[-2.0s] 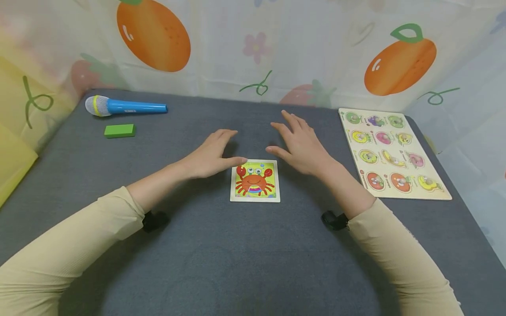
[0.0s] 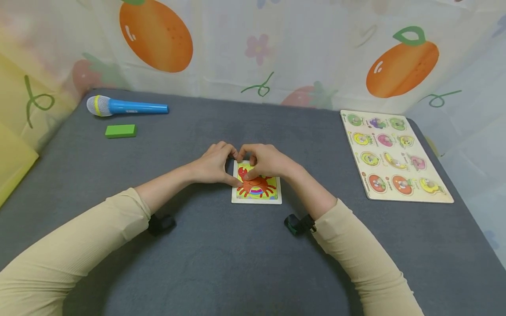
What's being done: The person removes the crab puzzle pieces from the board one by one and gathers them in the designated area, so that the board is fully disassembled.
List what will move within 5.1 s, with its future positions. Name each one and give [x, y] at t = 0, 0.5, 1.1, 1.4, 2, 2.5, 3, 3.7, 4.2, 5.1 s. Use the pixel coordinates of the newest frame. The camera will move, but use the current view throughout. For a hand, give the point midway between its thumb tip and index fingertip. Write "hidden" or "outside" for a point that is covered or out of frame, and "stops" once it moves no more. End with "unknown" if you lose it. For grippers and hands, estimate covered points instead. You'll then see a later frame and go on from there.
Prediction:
yellow corner puzzle piece with red crab claw: [244, 172] [243, 172] [243, 171] [243, 171] [243, 169] [244, 167] [257, 151] [260, 128] [264, 123] [266, 121]
right hand: [237, 170] [237, 170] [237, 170] [237, 170] [237, 165] [240, 163] [253, 146] [256, 123] [261, 121] [264, 121]

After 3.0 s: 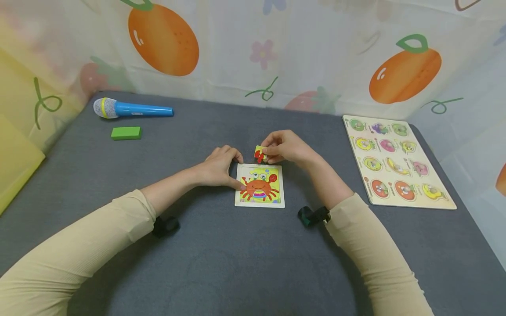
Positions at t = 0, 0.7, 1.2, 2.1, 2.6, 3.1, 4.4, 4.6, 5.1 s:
yellow corner puzzle piece with red crab claw: [261, 154] [264, 131] [268, 127] stops
right hand: [257, 150] [260, 127] [265, 125] [268, 124] [270, 123] [273, 121] [251, 159] [250, 165] [249, 175]

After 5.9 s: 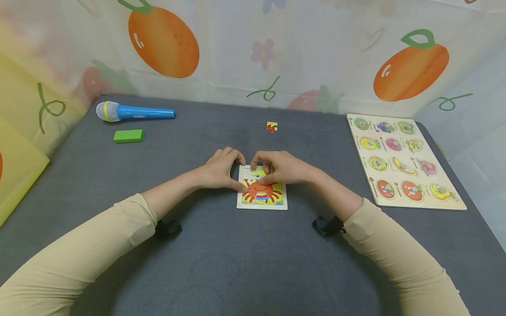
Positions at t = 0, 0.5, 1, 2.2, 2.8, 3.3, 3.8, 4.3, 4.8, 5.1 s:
yellow puzzle piece with crab eyes: [259, 175] [259, 175] [259, 175] [261, 174] [262, 172] [261, 171] [263, 162] [272, 147] [280, 138] [284, 137]
right hand: [250, 176] [251, 178] [251, 178] [252, 176] [255, 176] [256, 170] [258, 161] [269, 147] [278, 139] [281, 137]

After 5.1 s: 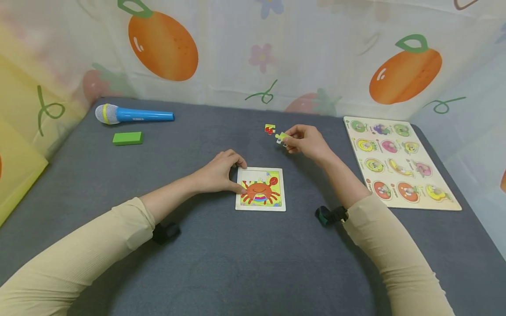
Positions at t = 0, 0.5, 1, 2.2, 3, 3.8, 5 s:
yellow puzzle piece with crab eyes: [282, 139] [283, 137] [284, 134] [283, 127] stops
right hand: [279, 139] [281, 137] [281, 133] [282, 124] [283, 127] [283, 126] [277, 130]

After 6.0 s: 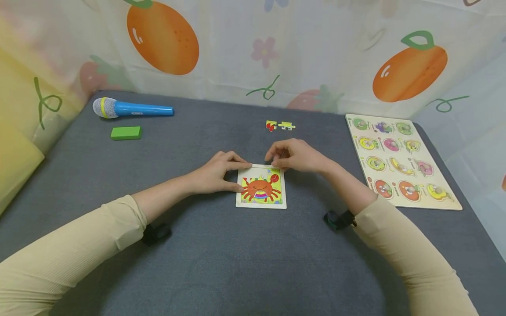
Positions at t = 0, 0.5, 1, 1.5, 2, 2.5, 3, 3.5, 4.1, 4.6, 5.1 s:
yellow corner puzzle piece with red claw and blue spot: [274, 176] [274, 175] [274, 175] [274, 175] [274, 175] [275, 174] [275, 173] [274, 173] [273, 172] [276, 163] [284, 151]
right hand: [265, 163] [265, 175] [265, 178] [265, 179] [265, 179] [265, 179] [264, 179] [264, 174] [264, 168] [269, 160] [279, 147]

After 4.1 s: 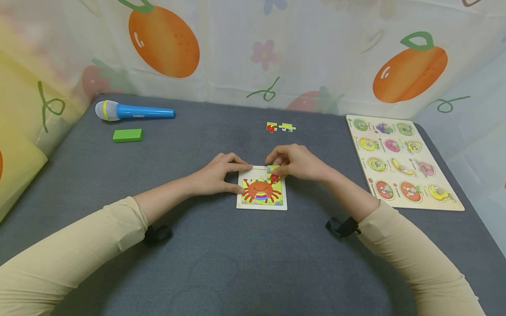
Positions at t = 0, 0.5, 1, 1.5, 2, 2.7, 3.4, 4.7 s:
yellow corner puzzle piece with red claw and blue spot: [274, 173] [277, 164] [285, 152] [302, 131] [309, 124] [303, 128] stops
right hand: [264, 169] [270, 161] [279, 148] [297, 128] [306, 122] [302, 126] stops

